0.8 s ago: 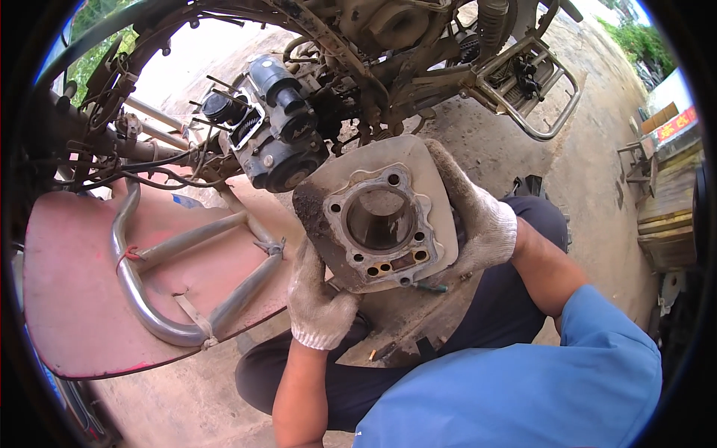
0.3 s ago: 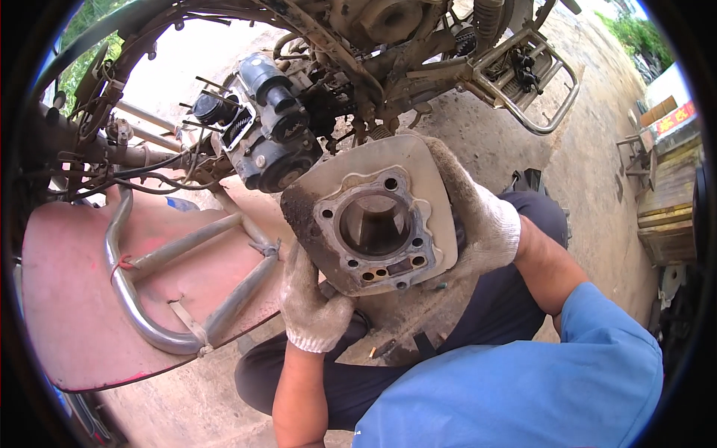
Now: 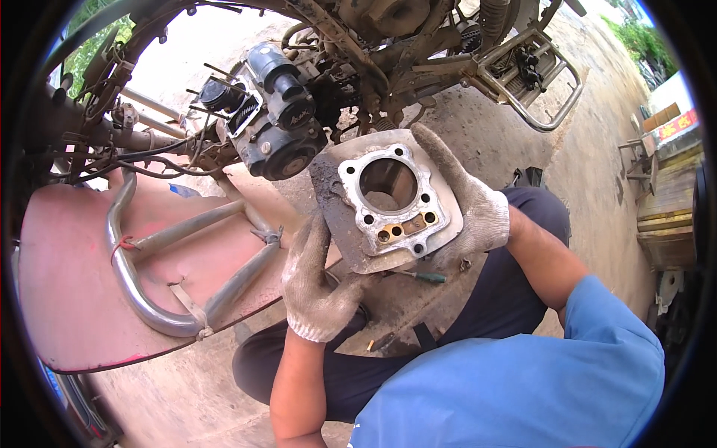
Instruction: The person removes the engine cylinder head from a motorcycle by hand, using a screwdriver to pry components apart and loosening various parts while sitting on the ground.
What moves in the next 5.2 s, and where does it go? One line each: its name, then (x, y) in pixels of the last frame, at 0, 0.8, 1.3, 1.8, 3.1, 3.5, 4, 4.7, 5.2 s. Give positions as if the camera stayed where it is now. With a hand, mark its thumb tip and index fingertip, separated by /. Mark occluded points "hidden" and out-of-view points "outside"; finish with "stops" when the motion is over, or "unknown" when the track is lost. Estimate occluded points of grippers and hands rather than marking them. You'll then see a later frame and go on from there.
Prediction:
finned metal engine cylinder block: (385, 202) (401, 198) (379, 208) (378, 209) (368, 232) (372, 223) (473, 167) (579, 260) (523, 287)
left hand: (369, 270)/(329, 215) (309, 241)/(294, 213) (313, 236)/(308, 221) (317, 233)/(311, 223) (340, 244)/(314, 222) (271, 238)/(283, 216) (272, 219)/(310, 190) (312, 154)/(334, 151) (319, 158)/(329, 160)
right hand: (436, 273)/(424, 129) (419, 227)/(382, 199) (452, 194)/(383, 200) (440, 186)/(372, 205) (407, 196)/(355, 227) (420, 182)/(359, 209) (576, 192)/(485, 159) (602, 280)/(578, 253) (547, 292)/(520, 286)

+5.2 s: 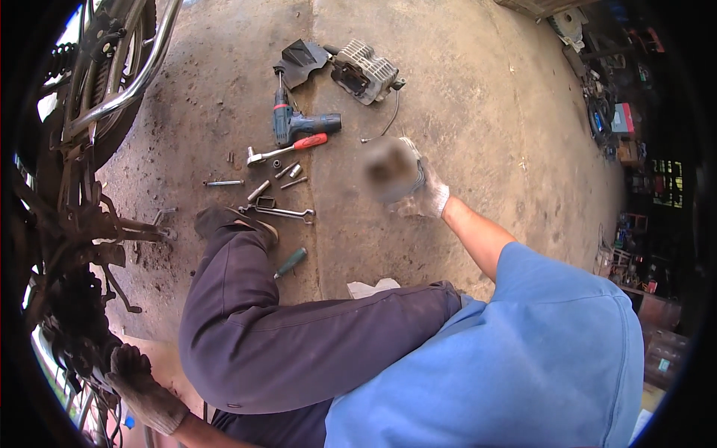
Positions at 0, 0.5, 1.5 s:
finned metal engine cylinder block: (393, 170) (396, 172) (368, 184)
left hand: (111, 373)/(117, 346) (113, 355)/(126, 333) (139, 347)/(141, 336)
right hand: (427, 153)/(391, 170) (426, 162)/(394, 179) (401, 166)/(400, 185)

